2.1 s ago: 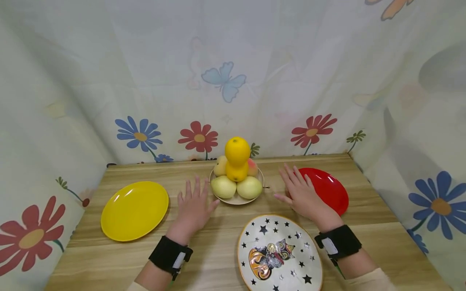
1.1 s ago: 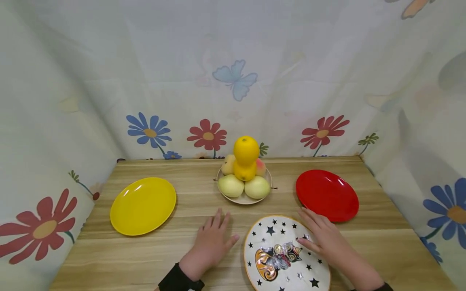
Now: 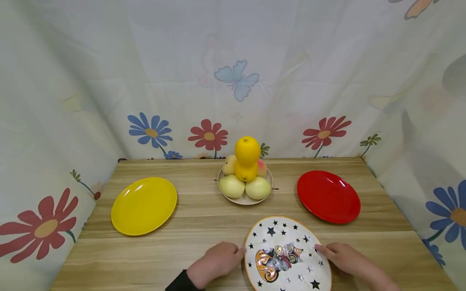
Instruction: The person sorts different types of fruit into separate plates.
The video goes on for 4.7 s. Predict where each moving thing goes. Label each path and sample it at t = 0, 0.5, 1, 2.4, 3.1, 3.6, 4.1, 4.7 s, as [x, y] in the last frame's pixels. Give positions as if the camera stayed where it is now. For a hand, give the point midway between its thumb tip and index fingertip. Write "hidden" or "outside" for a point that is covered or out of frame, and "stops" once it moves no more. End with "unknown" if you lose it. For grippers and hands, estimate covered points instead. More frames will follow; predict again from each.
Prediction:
white plate with owl and stars: [287, 259] [287, 259] [277, 258] [245, 253] [232, 248] stops
left hand: [245, 252] [250, 259] [241, 260] [215, 255] [204, 249] [204, 248] [205, 248] [202, 246]
right hand: [320, 251] [322, 260] [311, 255] [280, 244] [268, 237] [267, 234] [267, 234] [271, 232]

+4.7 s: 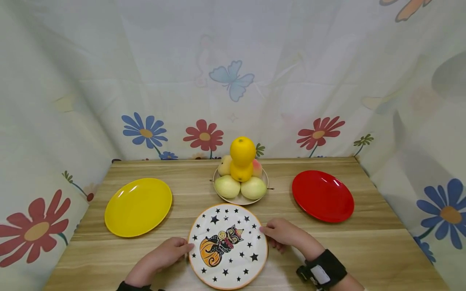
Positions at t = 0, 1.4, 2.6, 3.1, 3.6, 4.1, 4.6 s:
yellow plate: [138, 207] [138, 207] [137, 209] [135, 225] [139, 237] [145, 251] [145, 251]
left hand: [197, 246] [106, 212] [114, 216] [112, 228] unknown
right hand: [266, 232] [267, 246] stops

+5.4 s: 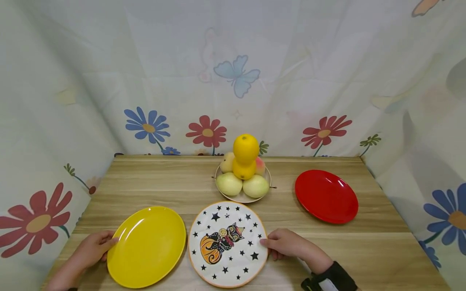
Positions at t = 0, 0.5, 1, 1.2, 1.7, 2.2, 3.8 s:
right hand: [267, 244] [267, 244] [268, 244] [268, 244] [276, 238] [312, 214] unknown

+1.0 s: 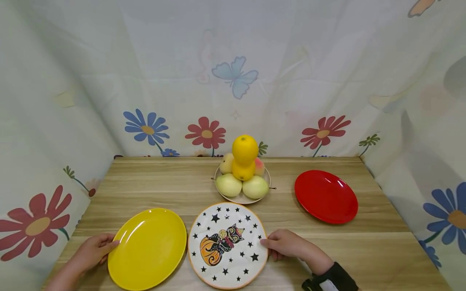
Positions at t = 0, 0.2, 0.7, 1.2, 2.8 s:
right hand: [268, 245] [268, 245] [276, 239] [312, 214] unknown

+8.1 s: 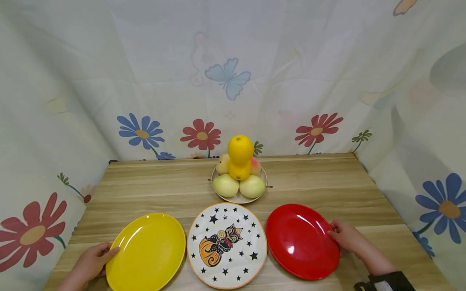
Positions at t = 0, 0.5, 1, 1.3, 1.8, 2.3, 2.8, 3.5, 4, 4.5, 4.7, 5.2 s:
right hand: [329, 229] [328, 229] [328, 229] [329, 230] [328, 230] [325, 215] [294, 183] [261, 149] [243, 140] [231, 140] [230, 140] [228, 143]

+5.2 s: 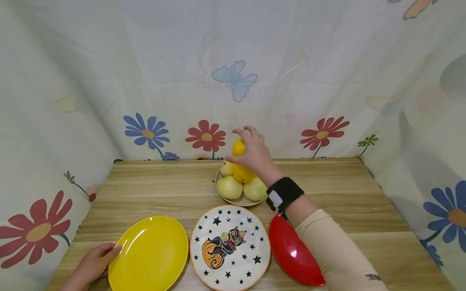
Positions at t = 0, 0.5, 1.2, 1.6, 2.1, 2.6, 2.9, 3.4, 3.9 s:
orange: [245, 150] [245, 150] [246, 150] [246, 150] [246, 150] [238, 147] [226, 151] [204, 162] [187, 178]
right hand: [233, 145] [235, 148] [237, 148] [237, 148] [237, 147] [231, 146] [220, 150] [198, 163] [181, 179]

